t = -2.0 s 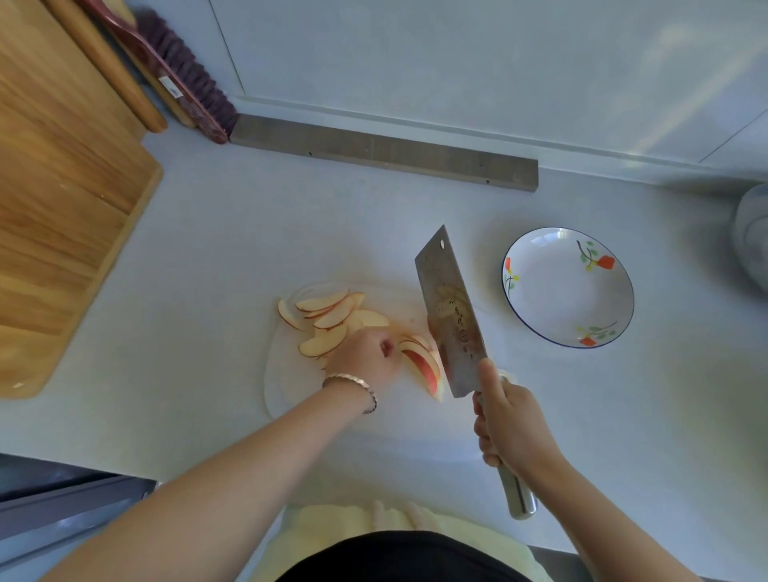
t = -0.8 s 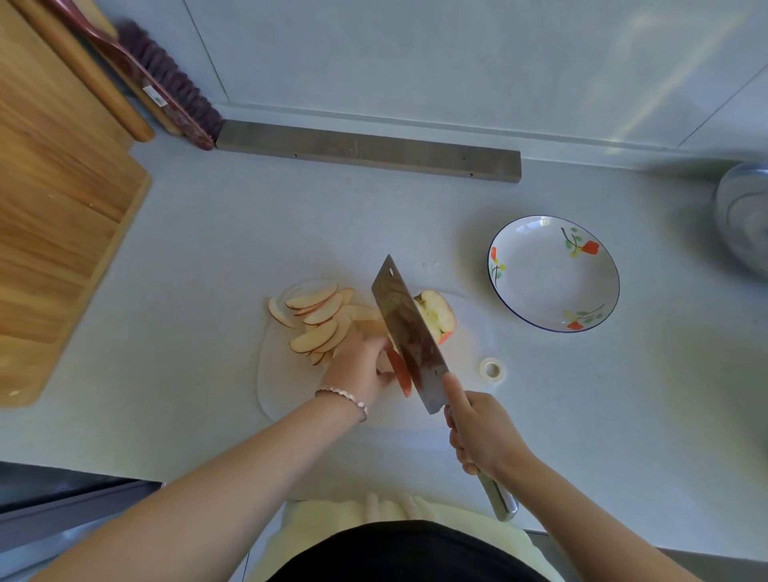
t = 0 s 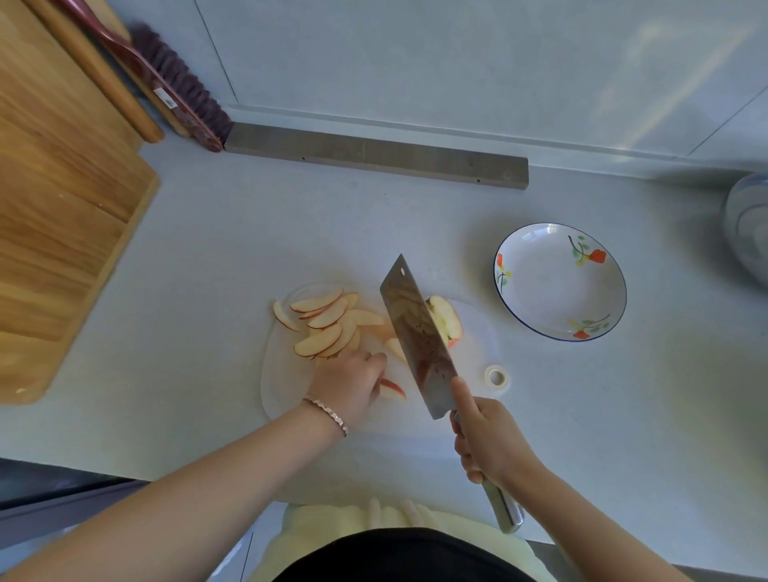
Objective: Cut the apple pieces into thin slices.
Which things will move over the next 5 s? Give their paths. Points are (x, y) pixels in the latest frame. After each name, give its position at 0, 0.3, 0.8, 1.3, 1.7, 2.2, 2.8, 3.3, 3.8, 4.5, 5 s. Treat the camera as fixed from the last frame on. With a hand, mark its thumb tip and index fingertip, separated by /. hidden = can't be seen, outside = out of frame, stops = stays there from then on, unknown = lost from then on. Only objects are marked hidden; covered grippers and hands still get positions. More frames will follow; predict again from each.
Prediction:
steel cleaver: (425, 354) (418, 355) (423, 353) (422, 344) (418, 347) (419, 353) (403, 330) (480, 307) (494, 313) (530, 335) (502, 344)
thin red-skinned apple wedge: (390, 388) (388, 389) (386, 357) (398, 360) (399, 360) (399, 361) (381, 332) hidden hidden hidden hidden
red apple half: (443, 320) (443, 320) (443, 320) (443, 320) (443, 320) (443, 320) (443, 320) (443, 320) (443, 320) (458, 336) (439, 353)
left hand: (375, 395)/(372, 381) (366, 418)/(363, 398) (390, 360)/(384, 365) (390, 351)/(404, 383) (395, 359)/(408, 380) (390, 362)/(410, 380) (376, 335)/(377, 349) (399, 380)/(419, 379) (424, 324)/(404, 321) (468, 369)/(453, 307) (442, 381)/(431, 326)
right hand: (448, 375)/(466, 422) (436, 377)/(445, 427) (442, 373)/(449, 423) (443, 367)/(447, 417) (436, 371)/(442, 420) (437, 375)/(442, 428) (422, 355)/(422, 401) (504, 339)/(517, 392) (516, 345)/(529, 398) (549, 367)/(559, 421) (526, 379)/(538, 431)

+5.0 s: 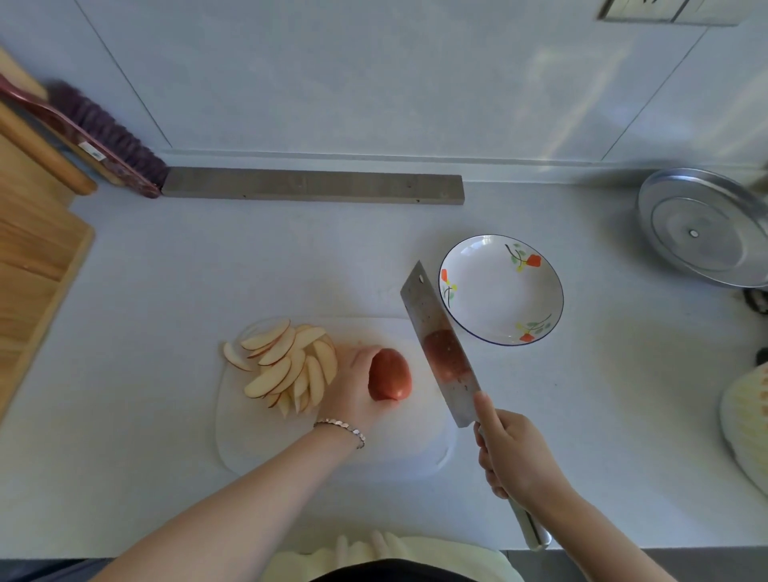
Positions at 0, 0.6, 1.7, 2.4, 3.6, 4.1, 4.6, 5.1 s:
steel cleaver: (446, 359) (400, 377) (386, 376) (411, 357) (396, 367) (391, 369) (394, 371) (403, 383)
red apple quarter: hidden hidden hidden (382, 378) (366, 395) stops
left hand: (399, 402)/(384, 348) (385, 296)/(395, 275) (388, 315)/(396, 287) (387, 396)/(381, 353) (375, 403)/(357, 377) (377, 405)/(362, 378) (377, 395)/(381, 385) (374, 397)/(367, 380)
right hand: (472, 390)/(488, 440) (415, 391)/(424, 444) (392, 404)/(395, 450) (433, 382)/(447, 434) (420, 384)/(444, 432) (417, 388)/(441, 434) (416, 384)/(436, 433) (425, 392)/(445, 449)

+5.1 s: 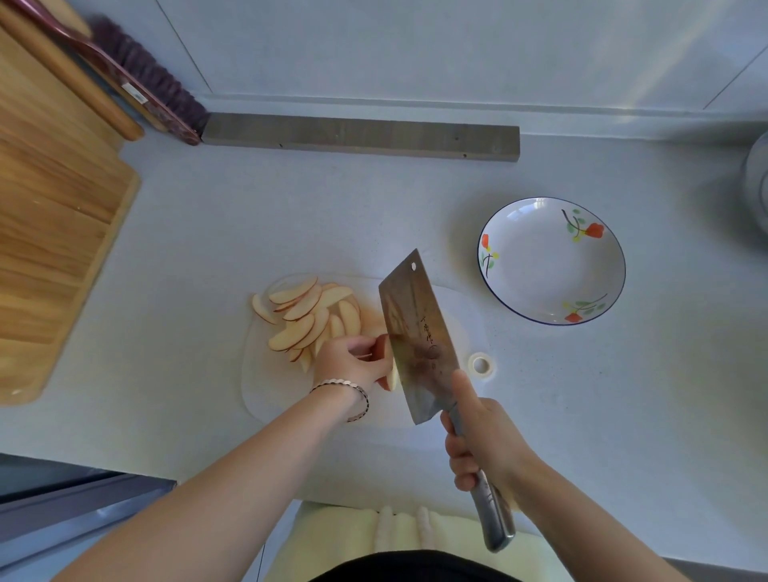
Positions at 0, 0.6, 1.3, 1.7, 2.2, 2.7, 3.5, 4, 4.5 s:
steel cleaver: (424, 354) (422, 351) (412, 354) (398, 322) (424, 321) (465, 314) (404, 365) (392, 348) (486, 305)
left hand: (394, 364)/(389, 345) (397, 361)/(384, 338) (399, 359)/(385, 339) (395, 351)/(385, 334) (375, 364)/(368, 337) (382, 368)/(373, 346) (386, 380)/(380, 361) (388, 378)/(383, 363) (444, 367)/(427, 307)
right hand: (447, 365)/(462, 428) (447, 368)/(455, 432) (432, 374)/(436, 434) (415, 346)/(411, 400) (448, 353)/(469, 401) (489, 347)/(507, 404) (432, 389)/(455, 441) (412, 381)/(430, 432) (514, 336)/(526, 396)

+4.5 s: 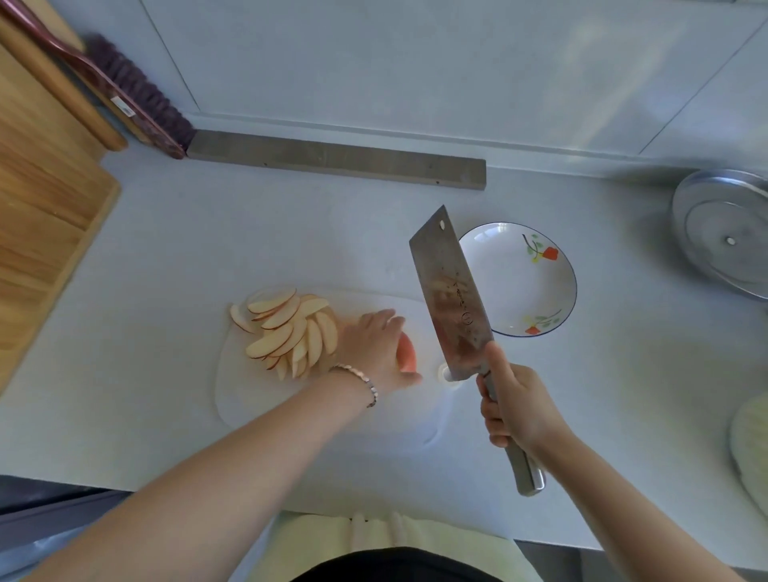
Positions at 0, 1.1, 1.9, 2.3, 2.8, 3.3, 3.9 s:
steel cleaver: (456, 312) (431, 351) (431, 348) (423, 350) (417, 361) (419, 361) (406, 345)
red apple quarter: (404, 354) (374, 352) (376, 361) (377, 362) (377, 362) (375, 357) (371, 356)
left hand: (417, 373)/(402, 317) (390, 386)/(380, 330) (391, 363)/(380, 338) (387, 367)/(373, 337) (385, 361)/(376, 336) (381, 351)/(376, 330) (375, 348)/(369, 327)
right hand: (480, 341)/(490, 395) (452, 371)/(467, 420) (455, 368)/(475, 419) (446, 367)/(461, 418) (439, 375)/(451, 431) (440, 378)/(447, 430) (421, 359)/(425, 409)

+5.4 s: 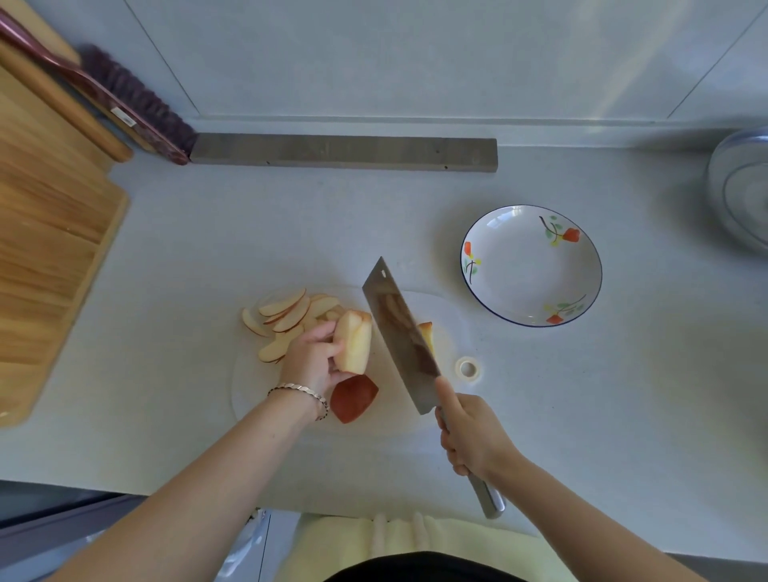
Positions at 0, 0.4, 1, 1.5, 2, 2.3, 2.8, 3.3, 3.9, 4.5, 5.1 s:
steel cleaver: (408, 350) (438, 330) (410, 340) (408, 317) (465, 320) (489, 325) (485, 323) (488, 326) (499, 327) (500, 324) (374, 330)
red apple quarter: (352, 341) (393, 350) (387, 350) (382, 352) (370, 337) (370, 337) (385, 328) (377, 333) (367, 339) stops
yellow apple core strip: hidden hidden hidden hidden (413, 351) (413, 351) (413, 351) (413, 351) (417, 337) (421, 322) (260, 360)
yellow apple core strip: (427, 337) (427, 337) (427, 337) (427, 337) (427, 337) (427, 337) (427, 337) (427, 337) (436, 340) (432, 348) (401, 315)
left hand: (342, 348)/(344, 319) (379, 356)/(394, 339) (371, 349)/(391, 336) (363, 349)/(390, 336) (389, 374)/(401, 349) (397, 347)/(398, 347) (388, 349)/(387, 345) (402, 349)/(400, 349) (447, 335)/(397, 317) (414, 315)/(418, 329) (266, 353)/(272, 376)
right hand: (433, 374)/(454, 421) (465, 354)/(487, 407) (430, 366)/(451, 415) (427, 335)/(431, 384) (494, 354)/(515, 409) (515, 359)/(534, 412) (514, 357)/(532, 410) (515, 362)/(530, 415) (526, 362)/(543, 415) (530, 359)/(550, 414) (412, 353)/(445, 409)

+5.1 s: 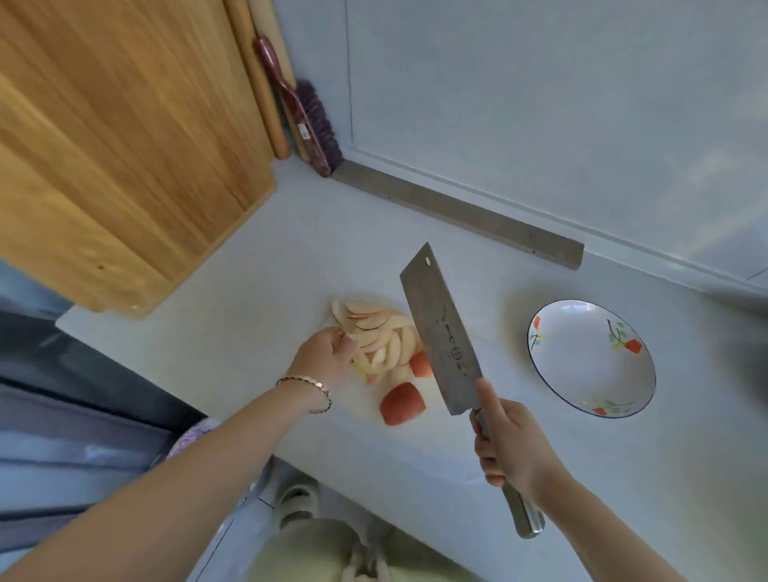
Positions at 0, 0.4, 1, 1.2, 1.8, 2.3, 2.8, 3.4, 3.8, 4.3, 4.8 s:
steel cleaver: (448, 346) (184, 338) (78, 357) (96, 355) (128, 397) (19, 494) (167, 395) (473, 306) (515, 309) (410, 290) (233, 317)
yellow apple core strip: (341, 340) (127, 433) hidden hidden hidden hidden hidden hidden hidden hidden hidden
yellow apple core strip: (451, 354) (442, 332) (442, 332) (442, 332) (442, 332) (442, 332) (442, 332) (442, 332) (445, 341) (321, 307) hidden
left hand: (346, 336)/(345, 355) (114, 402)/(115, 417) (82, 440)/(75, 455) (65, 451)/(78, 457) (32, 376)/(73, 341) (81, 434)/(80, 399) (76, 378)/(73, 387) (408, 328)/(414, 325) (447, 337)/(443, 329) (328, 303)/(315, 302) (123, 407)/(126, 414)
right hand: (472, 374)/(487, 428) (214, 363)/(230, 412) (110, 376)/(135, 411) (127, 373)/(154, 403) (142, 410)/(197, 390) (51, 490)/(124, 437) (183, 398)/(236, 384) (504, 346)/(542, 390) (541, 350)/(584, 389) (435, 325)/(463, 367) (252, 340)/(278, 376)

